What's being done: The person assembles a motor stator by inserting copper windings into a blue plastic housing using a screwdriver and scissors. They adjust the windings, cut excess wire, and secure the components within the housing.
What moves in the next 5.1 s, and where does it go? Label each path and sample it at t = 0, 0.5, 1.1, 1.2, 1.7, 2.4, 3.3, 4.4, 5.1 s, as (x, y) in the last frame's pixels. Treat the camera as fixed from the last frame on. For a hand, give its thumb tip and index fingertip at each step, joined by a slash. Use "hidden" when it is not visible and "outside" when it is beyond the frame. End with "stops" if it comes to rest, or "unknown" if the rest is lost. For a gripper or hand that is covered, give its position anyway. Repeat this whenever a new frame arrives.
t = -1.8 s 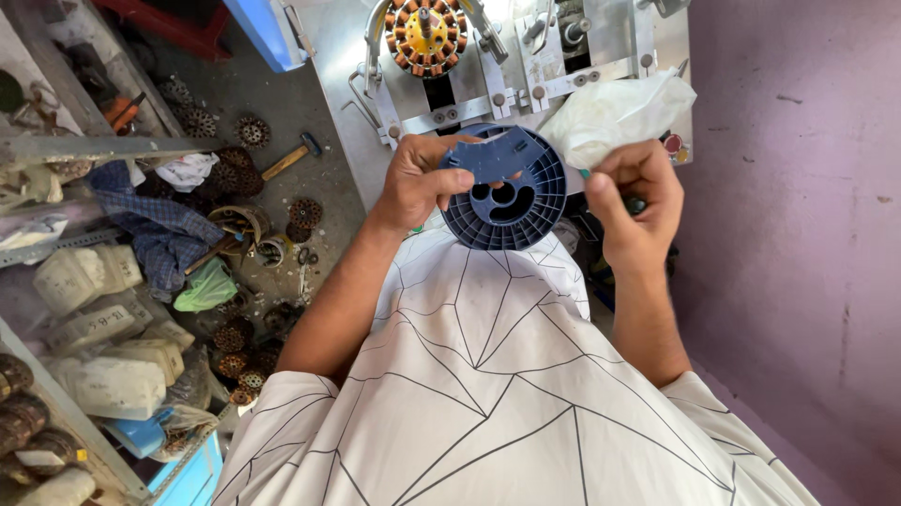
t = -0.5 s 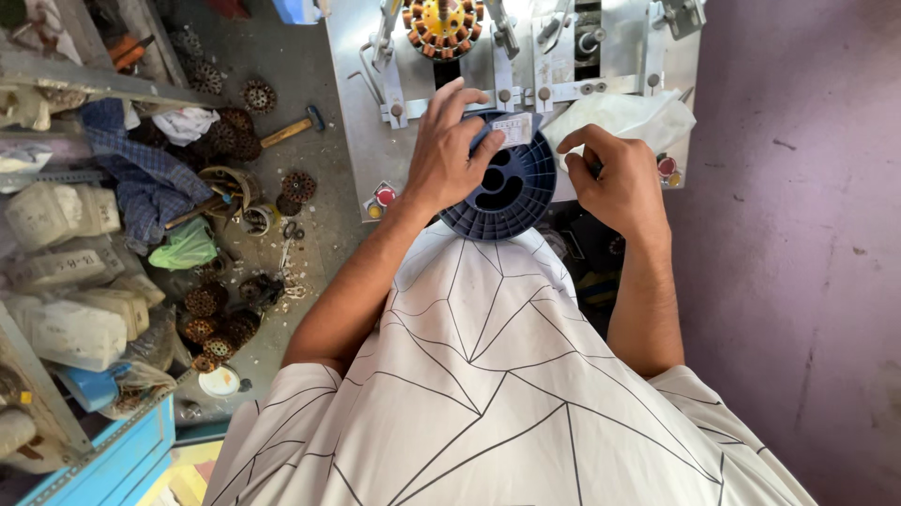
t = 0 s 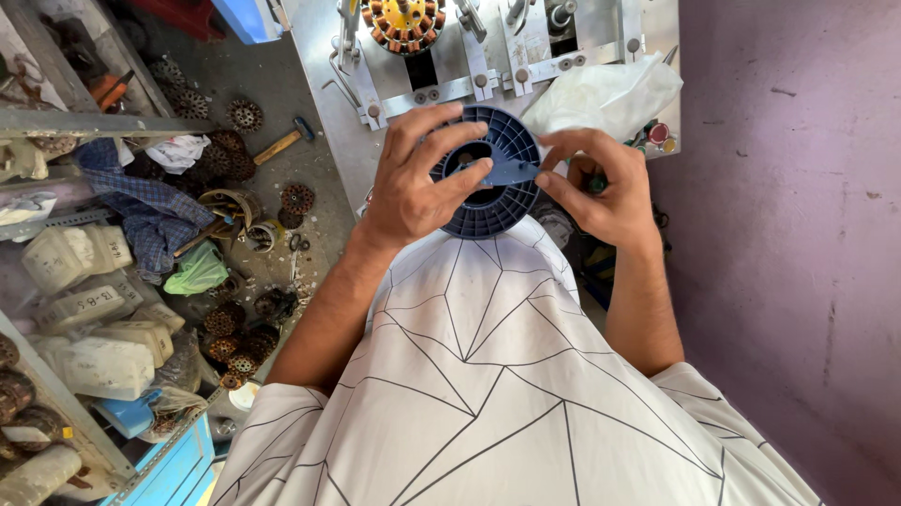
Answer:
broken blue plastic piece with label: (507, 171) (493, 172) (510, 158) (513, 161) (511, 170) (508, 143) (516, 141) stops
green-handled screwdriver: (594, 181) (585, 192) (563, 188) (560, 190) (570, 205) hidden hidden hidden hidden
left hand: (489, 182)/(486, 170) (472, 174)/(473, 155) (506, 144)/(499, 123) (511, 145)/(506, 121) (485, 175)/(478, 164) (495, 128)/(490, 109) (504, 126)/(495, 111) (494, 117)/(485, 109) (484, 115)/(481, 110)
right hand: (545, 175)/(553, 149) (527, 175)/(536, 165) (529, 181)/(540, 178) (527, 185)/(539, 183) (537, 181)/(545, 178) (527, 157)/(538, 150) (540, 152)/(555, 152) (534, 144)/(550, 146) (533, 143)/(547, 142)

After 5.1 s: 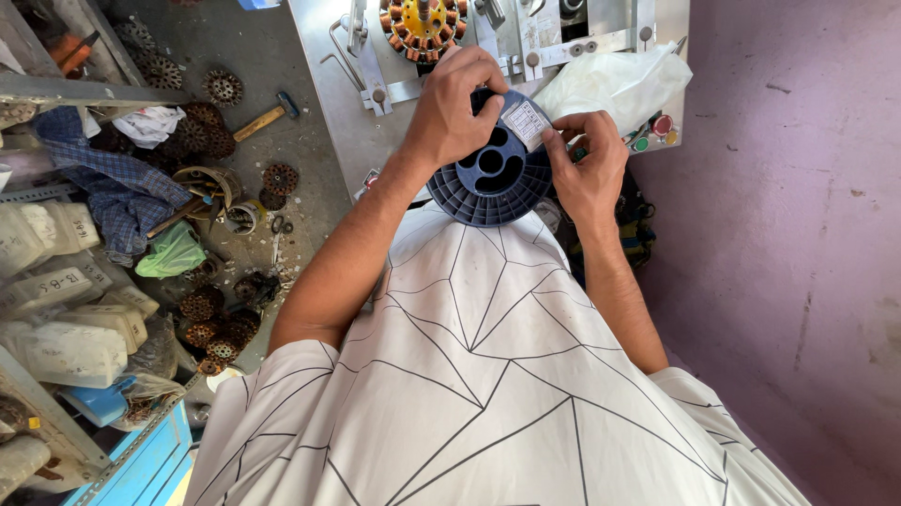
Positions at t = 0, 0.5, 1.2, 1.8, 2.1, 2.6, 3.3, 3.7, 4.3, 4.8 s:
broken blue plastic piece with label: (524, 121) (526, 122) (532, 144) (554, 137) (564, 127) (585, 99) (554, 121) (210, 229) hidden hidden
green-handled screwdriver: hidden hidden (578, 201) (609, 183) (621, 168) (627, 158) (636, 142) (597, 112) (584, 107) hidden
left hand: (497, 98)/(493, 92) (509, 110)/(497, 92) (503, 138)/(493, 135) (522, 133)/(520, 125) (538, 114)/(539, 104) (568, 75)/(572, 62) (542, 112)/(548, 109) (235, 244)/(227, 238) (353, 27)/(336, 15) outside
right hand: (545, 129)/(560, 129) (550, 131)/(565, 130) (555, 162)/(568, 162) (576, 156)/(587, 152) (584, 146)/(597, 136) (594, 136)/(611, 118) (575, 134)/(594, 137) (540, 98)/(556, 93) (550, 109)/(555, 88) (548, 136)/(551, 118)

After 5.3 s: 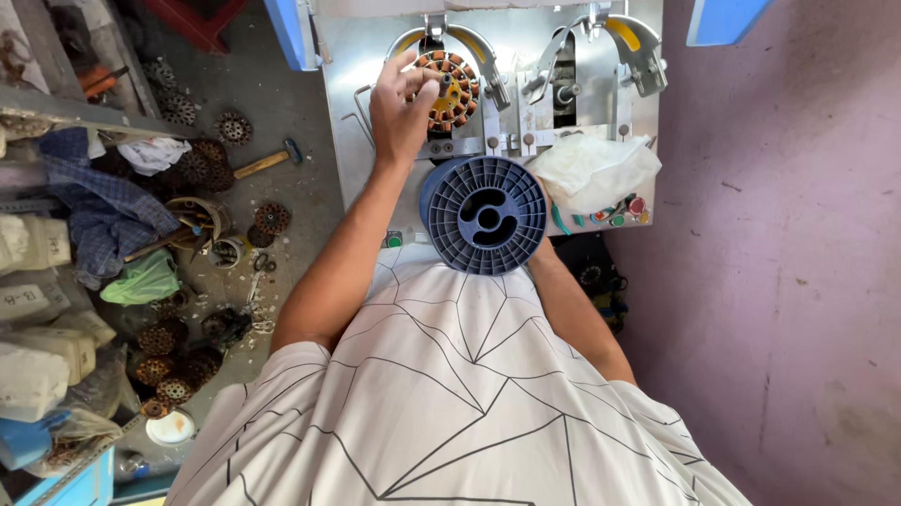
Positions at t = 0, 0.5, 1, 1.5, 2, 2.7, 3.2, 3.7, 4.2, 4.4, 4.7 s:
left hand: (433, 82)/(415, 47) (424, 86)/(381, 30) (490, 174)/(478, 109) (477, 200)/(474, 183) (487, 185)/(481, 173) (396, 171)/(384, 158) (351, 122)/(336, 118) (349, 117)/(341, 115) (477, 128)/(467, 118) (496, 112)/(480, 108) (504, 95)/(505, 101)
right hand: (516, 178)/(501, 163) (525, 169)/(510, 159) (518, 79)/(520, 66) (506, 186)/(492, 181) (503, 174)/(492, 175) (522, 178)/(526, 168) (503, 227)/(508, 205) (511, 220)/(517, 195) (470, 135)/(465, 128) (479, 122)/(477, 117) (519, 94)/(508, 91)

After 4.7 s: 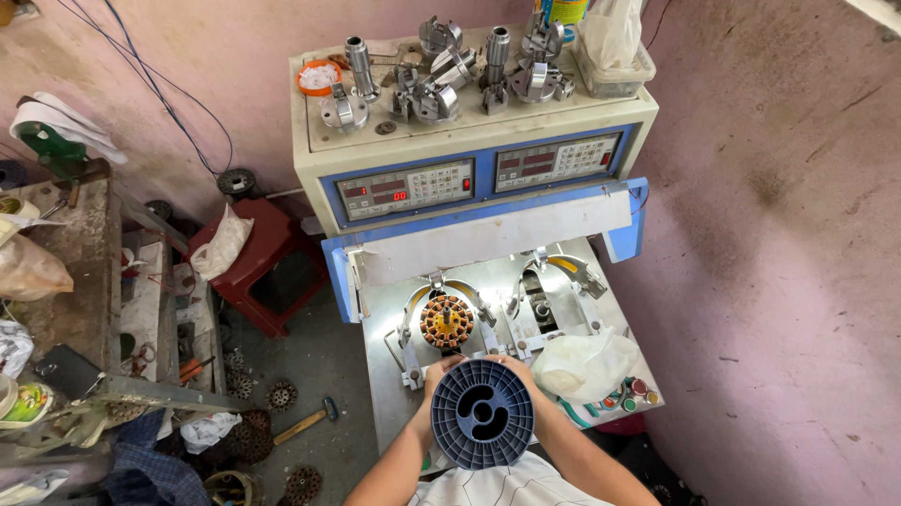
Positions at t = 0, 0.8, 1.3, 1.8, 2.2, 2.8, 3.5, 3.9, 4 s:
copper-wound motor stator: (446, 322) (446, 322) (446, 322) (446, 322) (453, 316) (472, 314) (437, 317) (434, 307) (434, 305)
left hand: (471, 352)/(475, 357) (464, 334)/(465, 334) (469, 338)/(466, 336) (465, 359)/(466, 348) (447, 342)/(431, 327) (443, 329)/(435, 332) (445, 334)/(437, 340) (444, 334)/(437, 334) (444, 334)/(437, 331)
right hand: (481, 349)/(473, 349) (480, 368)/(474, 379) (480, 375)/(477, 386) (477, 387)/(492, 392) (507, 432)/(511, 425) (511, 432)/(519, 436) (516, 440)/(526, 442) (517, 439)/(522, 436) (514, 440)/(522, 435)

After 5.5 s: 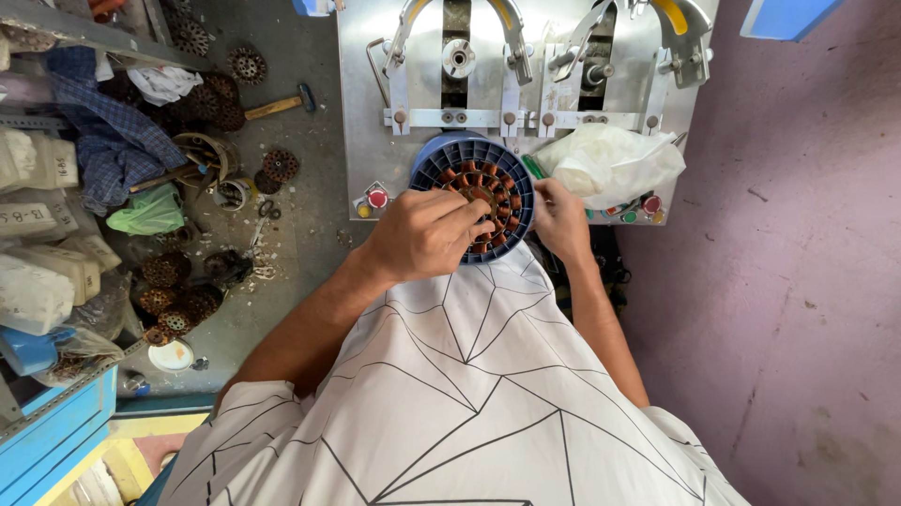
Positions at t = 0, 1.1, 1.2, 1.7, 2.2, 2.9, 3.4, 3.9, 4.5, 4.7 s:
copper-wound motor stator: (479, 205) (441, 224) (438, 227) (448, 231) (441, 216) (444, 207) (452, 202) (460, 206) stops
left hand: (490, 226)/(481, 212) (438, 264)/(467, 239) (446, 263)/(471, 238) (433, 229)/(447, 200) (454, 252)/(449, 215) (459, 242)/(463, 197) (464, 237)/(463, 188) (479, 233)/(465, 172) (493, 202)/(480, 189) (477, 203)/(472, 199)
right hand: (529, 191)/(528, 184) (519, 246)/(544, 239) (489, 264)/(508, 251) (457, 251)/(454, 248) (510, 231)/(514, 231) (496, 208)/(499, 201) (487, 196)/(485, 199) (691, 263)/(655, 280) outside (447, 474)/(423, 443)

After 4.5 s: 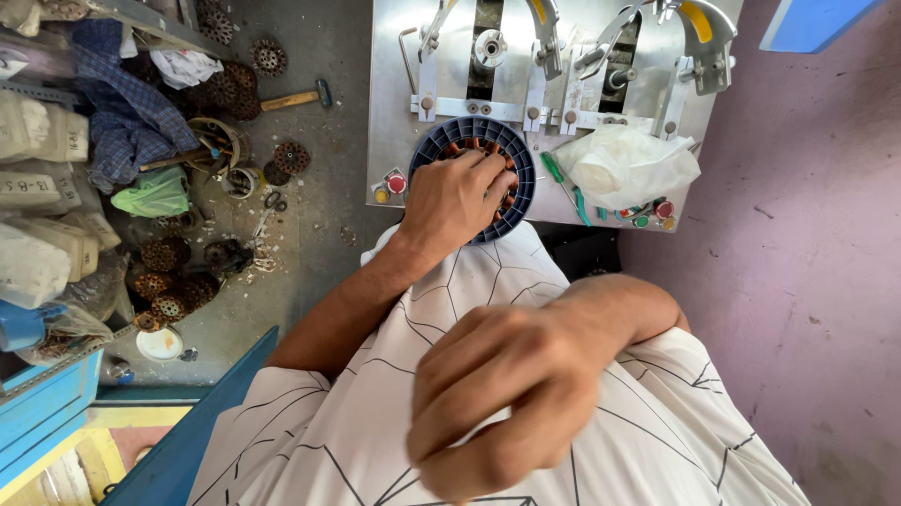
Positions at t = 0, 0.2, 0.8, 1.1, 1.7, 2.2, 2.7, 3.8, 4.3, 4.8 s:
blue plastic spool: (473, 176) (473, 176) (473, 176) (473, 176) (473, 176) (502, 173) (525, 155) (505, 151) stops
copper-wound motor stator: (479, 180) (474, 183) (505, 204) (514, 179) (524, 176) (561, 177) (556, 181) (539, 189) (518, 177) (552, 179)
left hand: (511, 180)/(499, 167) (496, 178)/(490, 175) (479, 201)/(481, 187) (427, 139)/(434, 136) (461, 137)/(459, 96) (465, 170)/(490, 120) (544, 124)/(583, 108) (449, 180)/(454, 162) (493, 186)/(505, 147) (370, 159)/(378, 153)
right hand: (474, 490)/(443, 478) (464, 428)/(440, 392) (484, 283)/(542, 132) (471, 233)/(530, 131) (488, 225)/(536, 132) (507, 218)/(594, 134) (503, 218)/(579, 142) (508, 234)/(550, 142) (481, 230)/(525, 132) (522, 204)/(532, 169)

